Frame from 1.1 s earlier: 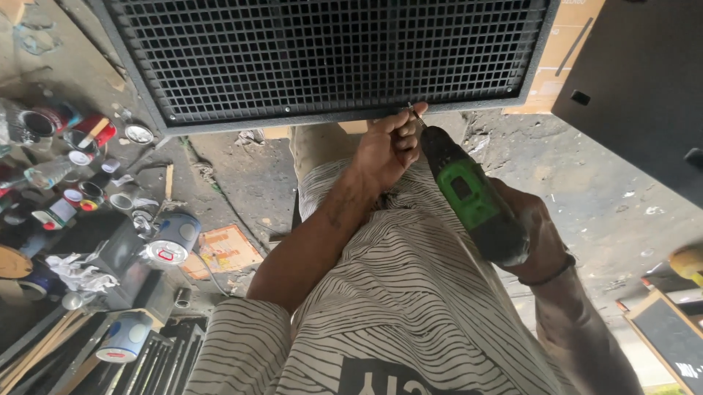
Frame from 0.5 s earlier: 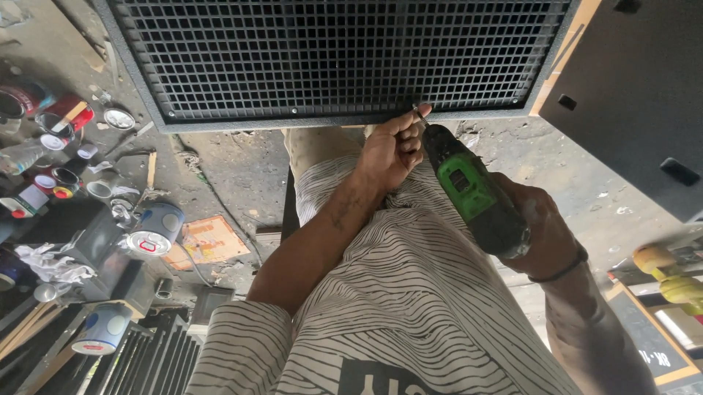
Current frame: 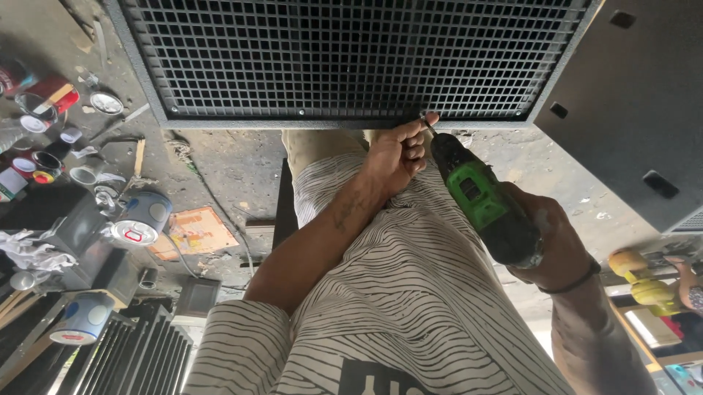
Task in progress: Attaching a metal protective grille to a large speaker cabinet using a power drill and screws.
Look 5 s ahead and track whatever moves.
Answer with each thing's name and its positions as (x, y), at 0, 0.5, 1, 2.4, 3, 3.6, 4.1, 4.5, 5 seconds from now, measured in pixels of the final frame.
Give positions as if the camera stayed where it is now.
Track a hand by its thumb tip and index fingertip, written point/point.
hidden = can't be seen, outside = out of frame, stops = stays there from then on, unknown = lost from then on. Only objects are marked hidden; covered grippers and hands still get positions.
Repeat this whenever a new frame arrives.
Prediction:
green and black cordless drill: (480, 197) (471, 198) (473, 197) (440, 257) hidden outside outside outside hidden
yellow and black tape measure: hidden hidden hidden hidden hidden hidden (467, 233) (244, 29) hidden
small metal screw: (423, 117) (422, 119) (417, 116) (434, 167) (434, 167) (434, 167) (434, 167) hidden hidden
left hand: (419, 124)/(437, 118) (414, 131)/(429, 129) (369, 141)/(358, 161) (309, 200)/(319, 201) unknown
right hand: (493, 234)/(500, 191) (482, 222)/(485, 210) (485, 225)/(490, 210) (433, 282)/(445, 247) unknown

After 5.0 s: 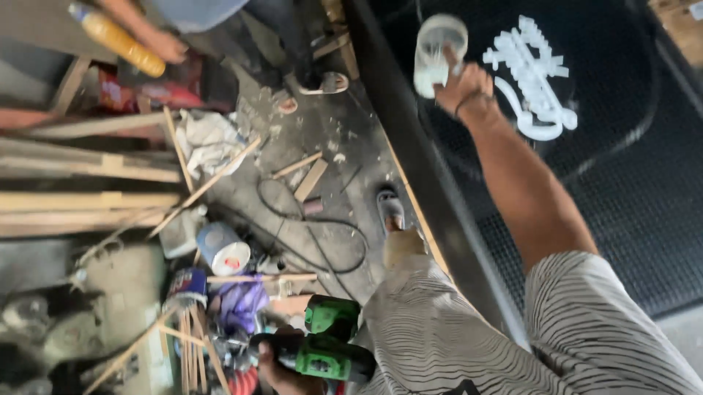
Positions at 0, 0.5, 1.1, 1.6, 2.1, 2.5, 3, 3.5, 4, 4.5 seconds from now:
green and black cordless drill: (322, 353) (312, 192) (309, 135) (233, 101) (195, 91) (219, 76) (223, 53) (232, 70) (225, 57) (212, 48)
yellow and black tape measure: hidden hidden (594, 52) (464, 18) (431, 3) outside outside outside outside hidden
clear plastic screw container: (438, 55) outside outside outside stops
left hand: (262, 347)/(285, 338) (257, 175)/(288, 176) (249, 112)/(272, 111) (189, 67)/(220, 85) (152, 61)/(177, 77) (173, 51)/(195, 61) (175, 29)/(204, 44) (178, 47)/(198, 52) (177, 31)/(214, 48) (181, 29)/(183, 21)
right hand: (435, 87)/(447, 46) outside outside outside outside outside outside outside outside outside

